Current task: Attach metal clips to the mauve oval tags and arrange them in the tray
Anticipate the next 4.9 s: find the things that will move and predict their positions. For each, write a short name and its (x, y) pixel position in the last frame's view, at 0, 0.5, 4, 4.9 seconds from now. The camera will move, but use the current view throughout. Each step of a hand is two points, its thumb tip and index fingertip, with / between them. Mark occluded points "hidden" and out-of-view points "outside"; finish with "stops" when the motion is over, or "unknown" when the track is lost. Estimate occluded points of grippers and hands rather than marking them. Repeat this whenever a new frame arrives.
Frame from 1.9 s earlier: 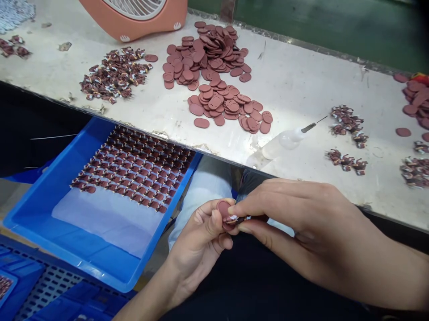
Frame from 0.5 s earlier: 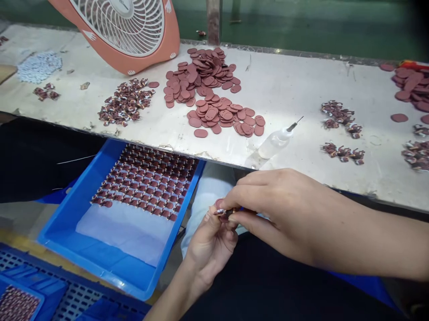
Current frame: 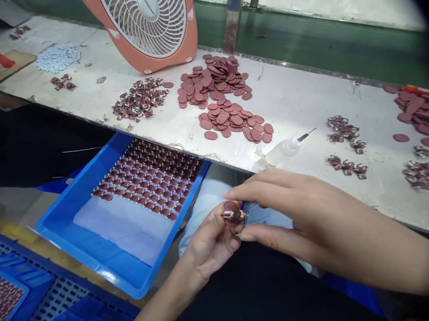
clear glue bottle with needle tip: (282, 152) (282, 152) (282, 152) (279, 175)
mauve oval tag: (231, 213) (221, 210) (112, 196) (112, 196)
small metal clip: (234, 215) (217, 210) hidden hidden
mauve oval tag: (211, 136) (211, 136) (211, 136) (245, 196)
left hand: (225, 212)/(233, 211) (206, 206)/(217, 215) (170, 160)/(166, 148) (247, 196)/(238, 185)
right hand: (247, 223)/(230, 208) (239, 202)/(228, 205) (320, 130)/(316, 128) (251, 185)/(258, 177)

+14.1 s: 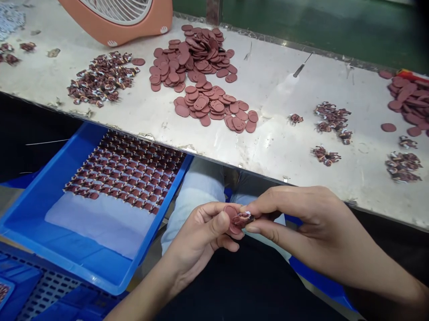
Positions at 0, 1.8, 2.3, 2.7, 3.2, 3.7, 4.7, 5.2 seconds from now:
mauve oval tag: (232, 219) (232, 238) (228, 221) (223, 221) (214, 215) (207, 214) (115, 193) (97, 205)
small metal clip: (244, 218) hidden (233, 231) (228, 231) (219, 218) (210, 211) hidden hidden
left hand: (230, 211)/(242, 220) (230, 247)/(236, 225) (227, 218)/(234, 219) (221, 218)/(229, 226) (206, 210)/(222, 211) (197, 205)/(215, 209) (114, 197)/(118, 201) (96, 205)/(92, 207)

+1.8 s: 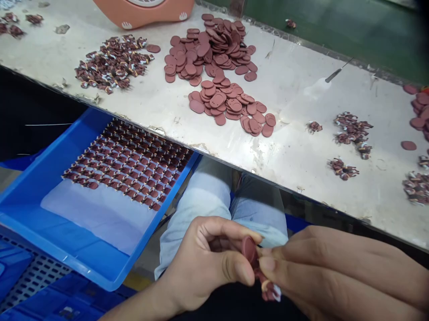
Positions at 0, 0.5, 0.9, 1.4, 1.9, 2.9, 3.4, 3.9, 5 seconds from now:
mauve oval tag: (249, 252) (243, 231) (239, 231) (229, 223) (222, 222) (119, 186) (95, 195) hidden (65, 191)
small metal clip: hidden (253, 246) (248, 246) (235, 228) (226, 220) hidden hidden hidden hidden
left hand: (259, 271)/(259, 241) (248, 231)/(251, 231) (242, 231)/(245, 238) (222, 219)/(237, 219) (212, 212)/(229, 217) (117, 191)/(120, 194) (95, 195)/(90, 197) unknown

